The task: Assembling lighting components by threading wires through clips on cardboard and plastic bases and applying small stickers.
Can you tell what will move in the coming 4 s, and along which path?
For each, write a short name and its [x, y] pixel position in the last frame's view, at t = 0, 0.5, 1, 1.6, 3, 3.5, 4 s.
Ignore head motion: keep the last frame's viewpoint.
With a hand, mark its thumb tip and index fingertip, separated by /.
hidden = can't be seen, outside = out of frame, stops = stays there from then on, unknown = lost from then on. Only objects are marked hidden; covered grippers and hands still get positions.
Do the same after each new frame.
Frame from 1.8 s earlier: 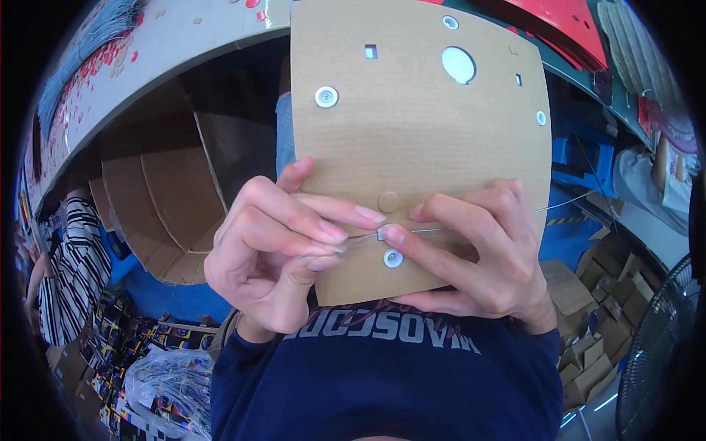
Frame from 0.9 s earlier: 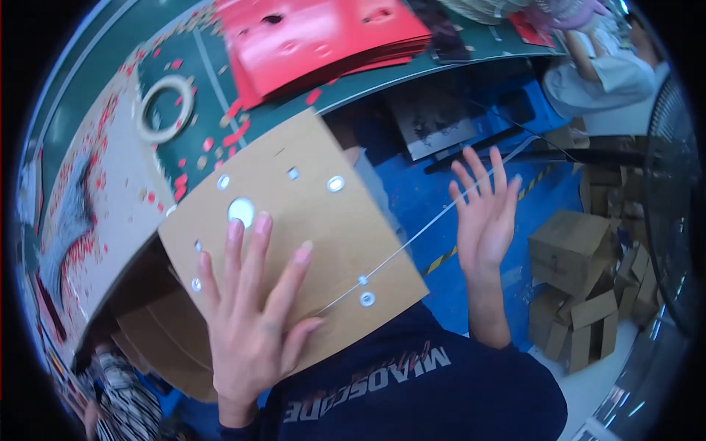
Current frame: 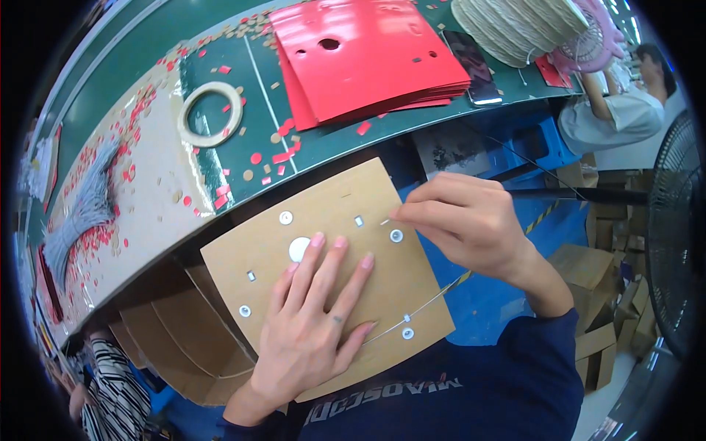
thin silver wire tie: [447, 290] [442, 296] [445, 297] [443, 299] [438, 290] [425, 302] [435, 301]
left hand: [360, 327]/[367, 263] [373, 331]/[360, 254] [377, 331]/[356, 248] [378, 332]/[358, 251] [383, 336]/[360, 263] [388, 333]/[360, 261] unknown
right hand: [413, 220]/[404, 212] [412, 244]/[386, 221] [416, 253]/[387, 224] [420, 252]/[386, 226] [429, 258]/[390, 231] [440, 264]/[389, 235] [451, 263]/[396, 231]

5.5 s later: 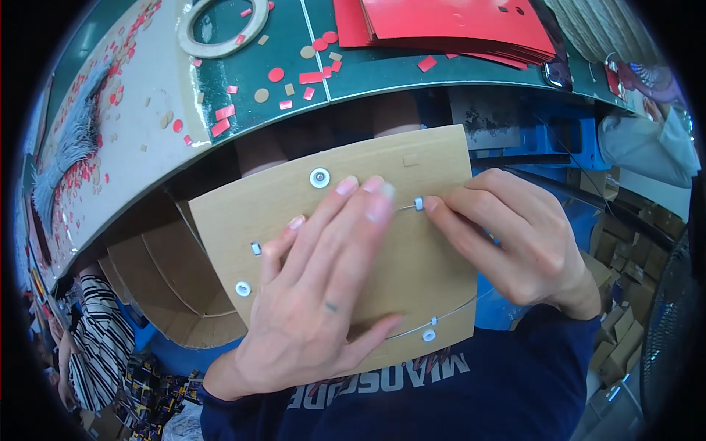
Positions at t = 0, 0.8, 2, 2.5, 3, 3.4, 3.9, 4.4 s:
square cardboard sheet with red face: [344, 248] [364, 258] [332, 271] [333, 266] [329, 263] [335, 262] [338, 266] [352, 263]
thin silver wire tie: [474, 300] [477, 189] [388, 345] [394, 340] [390, 337] [393, 337] [390, 339] [405, 332]
left hand: [391, 318]/[384, 196] [297, 240]/[276, 245] [281, 238]/[219, 143] [278, 234]/[217, 139] [273, 240]/[224, 140] [276, 247]/[228, 139] [280, 249]/[219, 143] [296, 240]/[251, 151]
right hand: [471, 244]/[443, 208] [428, 257]/[434, 230] [372, 233]/[296, 217] [391, 246]/[313, 219] [390, 248]/[310, 218] [395, 251]/[315, 219] [384, 251]/[316, 221] [387, 241]/[326, 209]

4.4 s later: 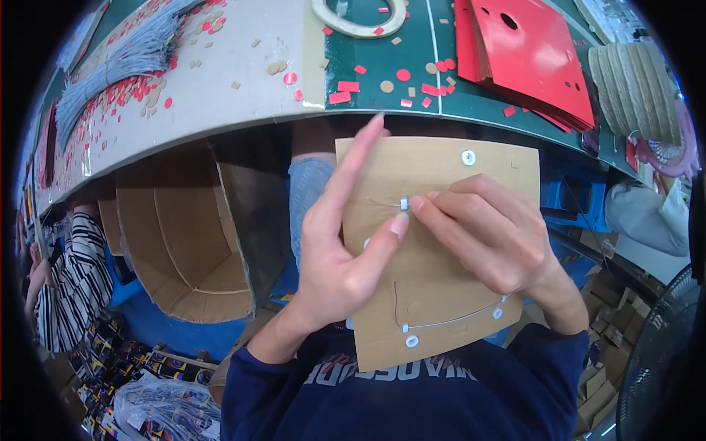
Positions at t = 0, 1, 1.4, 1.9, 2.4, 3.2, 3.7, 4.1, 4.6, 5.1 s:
square cardboard sheet with red face: [439, 248] [434, 238] [440, 240] [436, 240] [441, 241] [444, 257] [421, 263] [424, 260] [428, 259] [432, 265]
thin silver wire tie: [469, 315] [526, 237] [510, 229] [502, 241] [504, 242] [502, 298] [433, 345] [437, 333] [427, 339] [432, 344]
left hand: [388, 219]/[380, 127] [341, 193]/[345, 203] [330, 203]/[327, 208] [331, 186]/[338, 177] [351, 185]/[346, 185] [375, 188]/[365, 191] [353, 258]/[358, 221] [385, 214]/[399, 189] [407, 192]/[420, 190] [408, 203]/[442, 188]
right hand: [458, 238]/[428, 197] [500, 274]/[521, 250] [479, 274]/[504, 238] [478, 280]/[503, 265] [476, 281]/[497, 259] [397, 254]/[396, 156] [434, 233]/[489, 171] [464, 183]/[455, 166] [474, 188]/[477, 177] [463, 204]/[471, 193]

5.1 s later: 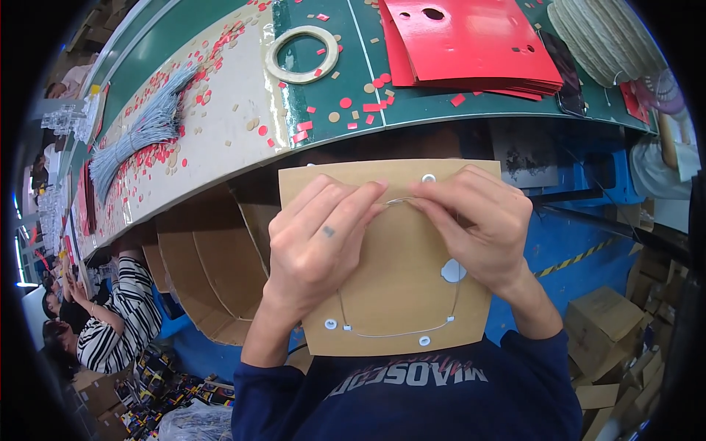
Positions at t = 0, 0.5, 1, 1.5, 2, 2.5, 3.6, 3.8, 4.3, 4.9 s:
square cardboard sheet with red face: [392, 259] [393, 257] [394, 259] [397, 257] [400, 264] [401, 263] [400, 255] stops
thin silver wire tie: [399, 334] [400, 332] [399, 335] [402, 334] [407, 338] [416, 336] [405, 330] [405, 330] [408, 329] [412, 329]
left hand: [364, 208]/[377, 189] [361, 209]/[379, 194] [365, 220]/[366, 213] [360, 217]/[365, 207] [374, 233]/[375, 225] [395, 229]/[393, 230] [375, 204]/[395, 178] [377, 203]/[395, 175] [376, 204]/[394, 177] [387, 203]/[400, 178]
right hand: [420, 200]/[417, 187] [417, 206]/[408, 196] [415, 210]/[409, 199] [416, 203]/[413, 195] [417, 205]/[417, 196] [415, 199]/[415, 194] [415, 210]/[423, 197] [420, 206]/[422, 195] [433, 212]/[422, 193] [429, 206]/[440, 189]

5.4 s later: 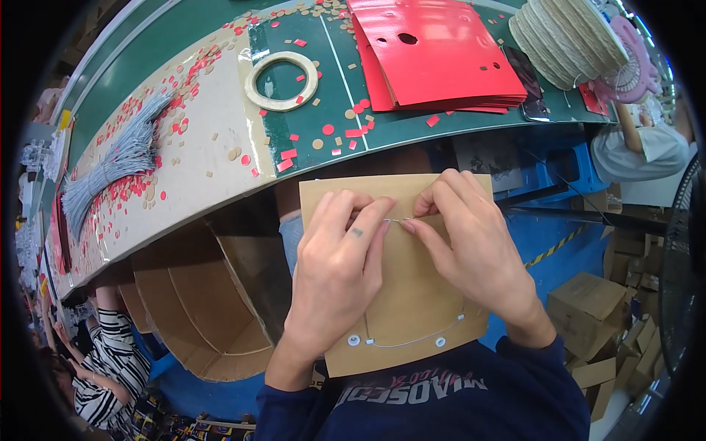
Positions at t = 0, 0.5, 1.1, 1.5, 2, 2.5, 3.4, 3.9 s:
square cardboard sheet with red face: [399, 273] [402, 272] [400, 271] [398, 270] [397, 271] [394, 271] [402, 258] hidden
left hand: [378, 225]/[390, 202] [382, 225]/[391, 205] [379, 224]/[387, 203] [379, 221]/[388, 199] [378, 221]/[385, 197] [369, 219]/[381, 194] [271, 291]/[283, 289] unknown
right hand: [415, 221]/[430, 208] [417, 221]/[426, 207] [420, 218]/[422, 207] [417, 228]/[410, 209] [420, 222]/[414, 212] [415, 226]/[408, 212] [395, 204]/[385, 171] [590, 27]/outside

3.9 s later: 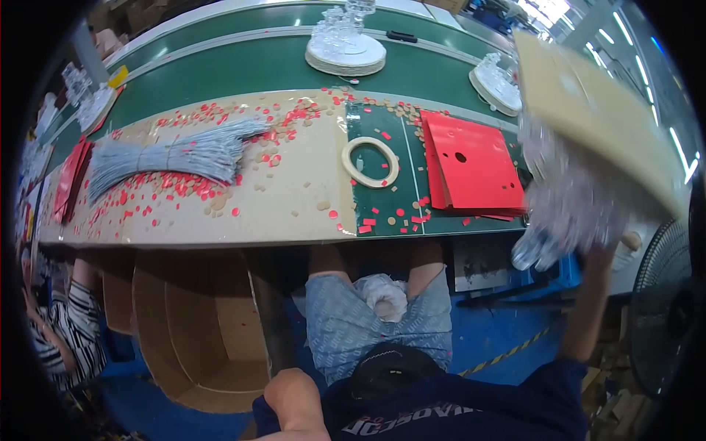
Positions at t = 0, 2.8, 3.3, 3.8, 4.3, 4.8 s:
square cardboard sheet with red face: [596, 121] [394, 78] stops
clear crystal lamp with round white base: [565, 193] [398, 45] stops
clear crystal lamp with round white base: [499, 82] [338, 295] [293, 330] [282, 354] [298, 311] [329, 298]
right hand: [583, 159]/[580, 136] [560, 377]/[591, 359] [438, 329]/[434, 308] [408, 311]/[398, 312] [372, 284]/[362, 285] [374, 292]/[373, 281]

